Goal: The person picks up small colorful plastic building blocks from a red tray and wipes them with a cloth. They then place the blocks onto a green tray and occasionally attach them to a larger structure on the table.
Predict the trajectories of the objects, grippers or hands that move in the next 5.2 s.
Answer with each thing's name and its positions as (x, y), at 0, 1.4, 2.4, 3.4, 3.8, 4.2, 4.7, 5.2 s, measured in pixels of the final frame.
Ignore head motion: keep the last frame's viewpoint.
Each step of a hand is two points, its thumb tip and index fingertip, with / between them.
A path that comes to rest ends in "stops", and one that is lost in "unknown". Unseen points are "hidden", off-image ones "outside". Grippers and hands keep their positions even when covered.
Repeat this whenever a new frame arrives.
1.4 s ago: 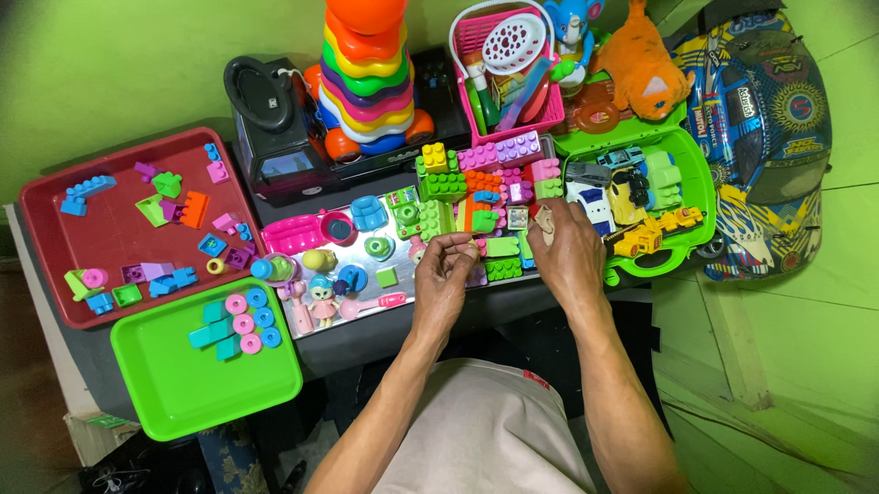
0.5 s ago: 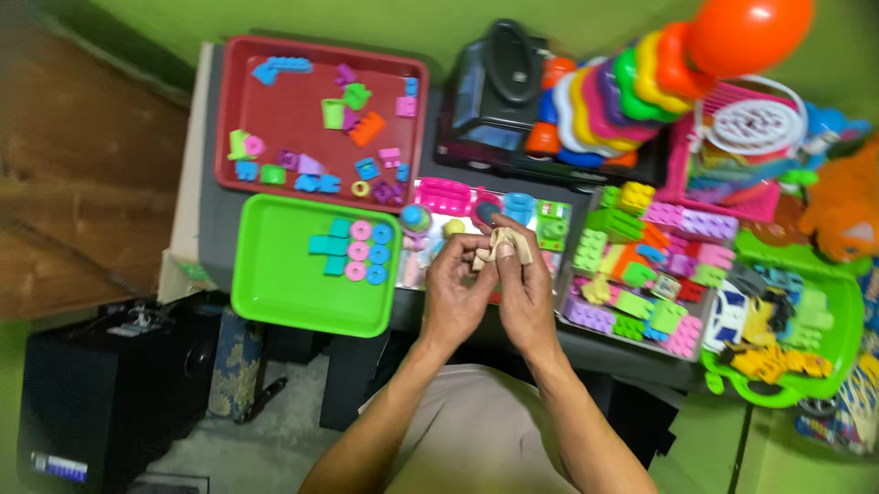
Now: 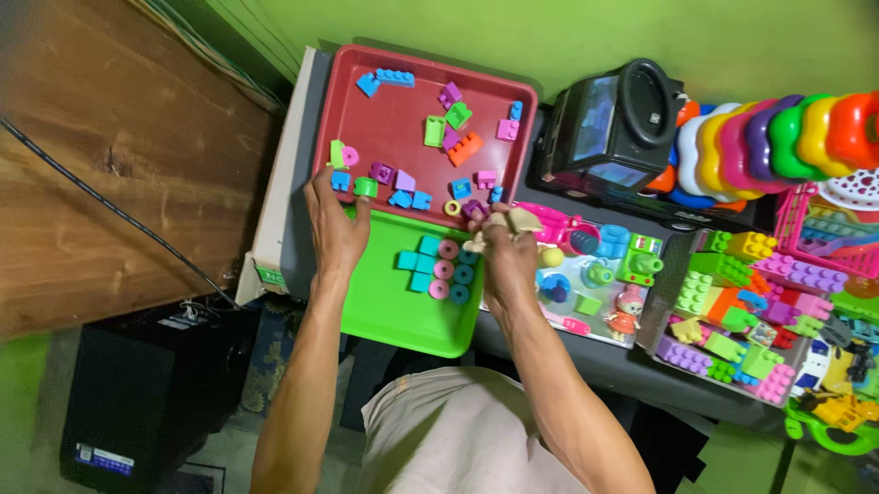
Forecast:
beige cloth: (505, 225) (421, 161) (480, 259) (484, 254) (494, 250) (512, 245) (537, 226) (638, 274)
purple building block: hidden hidden hidden (463, 187) (464, 189) (478, 201) (500, 257) (604, 310)
long blue building block: (396, 77) (422, 85) (421, 97) stops
orange building block: (464, 148) hidden (453, 173) (474, 164) stops
left hand: (363, 198)/(330, 166) (414, 117)/(418, 85) (456, 170)/(464, 154) (450, 192)/(452, 163) (466, 204)/(463, 174) (463, 190)/(478, 198) (497, 265)/(508, 246) (596, 304)/(600, 296)
right hand: (489, 223)/(493, 204) (431, 168)/(418, 135) (478, 262)/(475, 238) (480, 253)/(481, 232) (486, 249)/(487, 232) (503, 239)/(520, 207) (528, 224)/(526, 203) (628, 260)/(625, 251)

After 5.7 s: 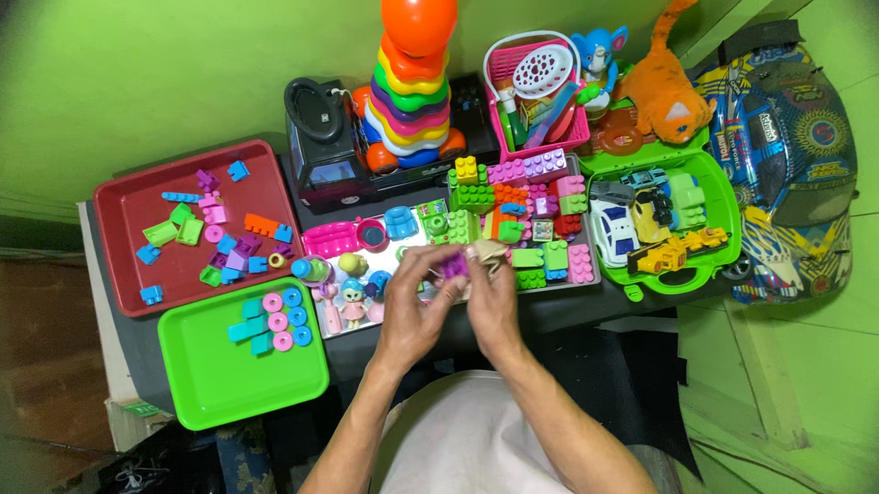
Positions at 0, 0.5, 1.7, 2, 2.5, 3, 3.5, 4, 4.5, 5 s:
beige cloth: (486, 257) (493, 274) (524, 276) (528, 273) (605, 249) (572, 216) (563, 215) (563, 215) (596, 224) (449, 245)
purple building block: (453, 266) (462, 253) (521, 260) (510, 239) (581, 230) (555, 207) (544, 205) stops
left hand: (462, 282)/(456, 248) (457, 256)/(464, 236) (523, 271)/(517, 250) (499, 241)/(495, 227) (514, 241)/(508, 212) (525, 232)/(526, 195) (526, 222)/(533, 183) (520, 220)/(535, 185) (527, 224)/(529, 194) (438, 256)/(435, 239)
right hand: (472, 249)/(456, 251) (480, 264)/(477, 255) (539, 232)/(523, 227) (511, 254)/(512, 229) (577, 243)/(596, 221) (559, 219)/(560, 192) (554, 221)/(550, 194) (552, 221)/(552, 197) (586, 207)/(594, 189) (446, 258)/(443, 234)

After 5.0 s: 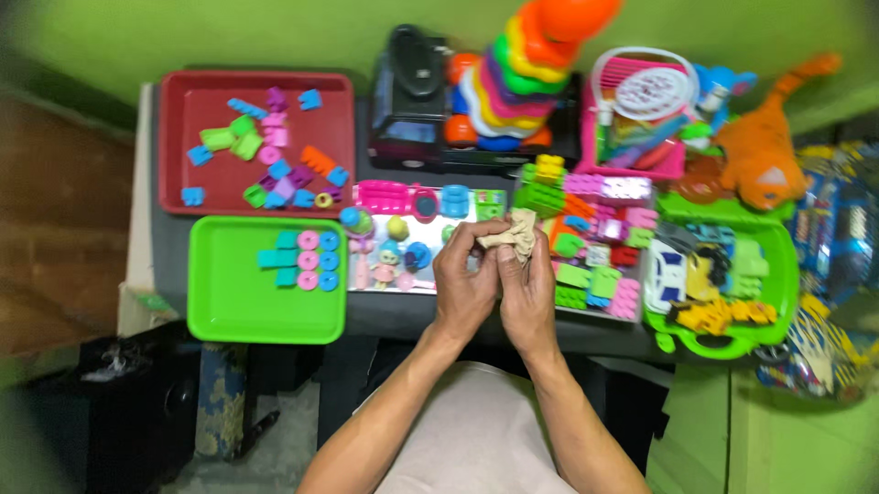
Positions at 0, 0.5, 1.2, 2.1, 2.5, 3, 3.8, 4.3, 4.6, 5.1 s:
beige cloth: (512, 235) (338, 223) (301, 209) (331, 219) (330, 238) (361, 265) (407, 304) hidden hidden hidden
lavender building block: (284, 188) (284, 188) (278, 182) (296, 233) (322, 248) (409, 277) (396, 286) (313, 315) (317, 308) (311, 296)
left hand: (498, 243)/(501, 224) (286, 226)/(269, 207) (285, 196)/(271, 178) (297, 242)/(306, 217) (315, 231)/(342, 236) (401, 247)/(412, 264) (381, 277)/(402, 262) (281, 299)/(271, 283) (271, 302)/(258, 282) (269, 297)/(259, 276)
right hand: (506, 247)/(508, 222) (333, 233)/(334, 220) (294, 213)/(303, 202) (322, 216)/(321, 215) (318, 246)/(323, 228) (434, 263)/(418, 253) (392, 305)/(391, 275) (310, 330)/(314, 299) (305, 319)/(314, 303) (307, 308)/(318, 294)

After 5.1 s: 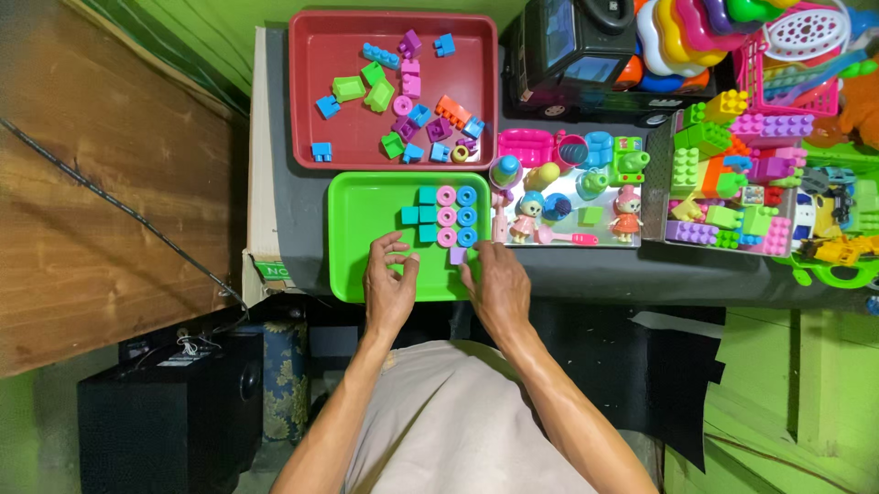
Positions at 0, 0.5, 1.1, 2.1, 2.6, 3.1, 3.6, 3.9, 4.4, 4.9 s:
beige cloth: hidden hidden hidden (459, 209) (467, 149) (453, 121) (481, 90) (493, 130) (552, 183) (652, 192)
small magenta building block: (409, 44) (409, 44) (409, 44) (409, 44) (409, 44) (405, 39) (451, 98) (467, 179) (510, 181) (614, 203)
left hand: (415, 259)/(399, 237) (438, 271)/(430, 260) (458, 278)/(451, 260) (433, 191)/(435, 177) (404, 103)/(393, 69) (412, 58)/(398, 22) (446, 119)/(447, 86) (469, 197)/(475, 156) (512, 184)/(497, 166) (620, 208)/(610, 200)
right hand: (462, 267)/(477, 251) (496, 256)/(501, 249) (468, 266)/(473, 255) (468, 189)/(463, 184) (486, 122)/(472, 127) (468, 90)/(447, 100) (468, 66)/(472, 64) (481, 102)/(471, 109) (541, 153)/(527, 169) (645, 162)/(621, 179)

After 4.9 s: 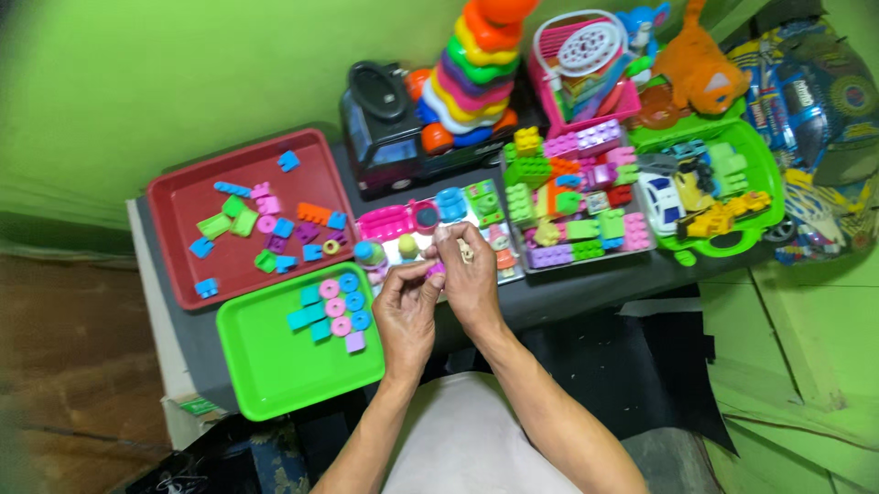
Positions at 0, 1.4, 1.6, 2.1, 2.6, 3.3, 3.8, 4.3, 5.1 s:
beige cloth: (464, 251) (565, 248) (598, 216) (565, 209) (565, 219) (557, 234) (562, 236) (564, 249) (608, 258)
small magenta building block: (435, 272) (568, 243) (568, 240) (560, 231) (527, 220) (514, 217) (525, 216) (503, 220) (591, 230)
left hand: (440, 276)/(432, 269) (577, 247)/(570, 236) (572, 252)/(561, 236) (555, 239)/(547, 226) (516, 222)/(510, 215) (505, 222)/(501, 221) (507, 232)/(502, 233) (486, 225)/(485, 229) (592, 244)/(587, 220)
right hand: (442, 230)/(435, 247) (559, 202)/(553, 221) (583, 189)/(571, 207) (586, 186)/(557, 200) (552, 216)/(551, 208) (548, 217)/(539, 213) (543, 223)/(545, 214) (542, 236)/(545, 216) (589, 242)/(585, 219)

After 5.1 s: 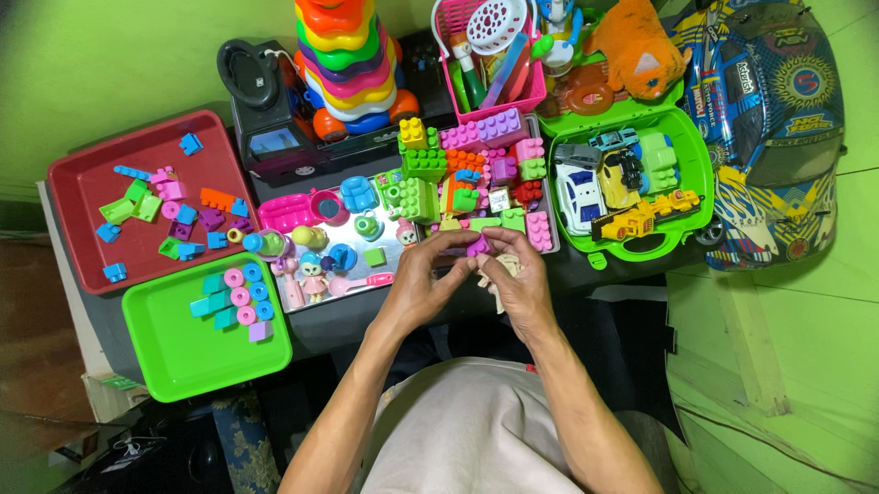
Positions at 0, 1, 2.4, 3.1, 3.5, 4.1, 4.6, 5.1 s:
beige cloth: (500, 276) (562, 250) (314, 275) (189, 274) (200, 272) (194, 270) (193, 286) (208, 286)
small magenta building block: (478, 247) (480, 226) (468, 244) stops
small blue building block: (190, 250) (190, 250) (190, 250) (190, 250) (210, 254) (193, 261) (175, 269) (184, 272)
left hand: (475, 263)/(475, 235) (477, 238)/(481, 225) (305, 298)/(296, 286) (194, 272)/(175, 256) (218, 256)/(203, 252) (211, 279)/(212, 277) (175, 279)/(188, 281) (173, 279)/(187, 280)
right hand: (478, 258)/(483, 232) (564, 226)/(570, 219) (312, 289)/(306, 262) (183, 282)/(194, 263) (192, 277)/(205, 261) (183, 272)/(194, 258) (180, 286)/(195, 279) (205, 285)/(206, 271)

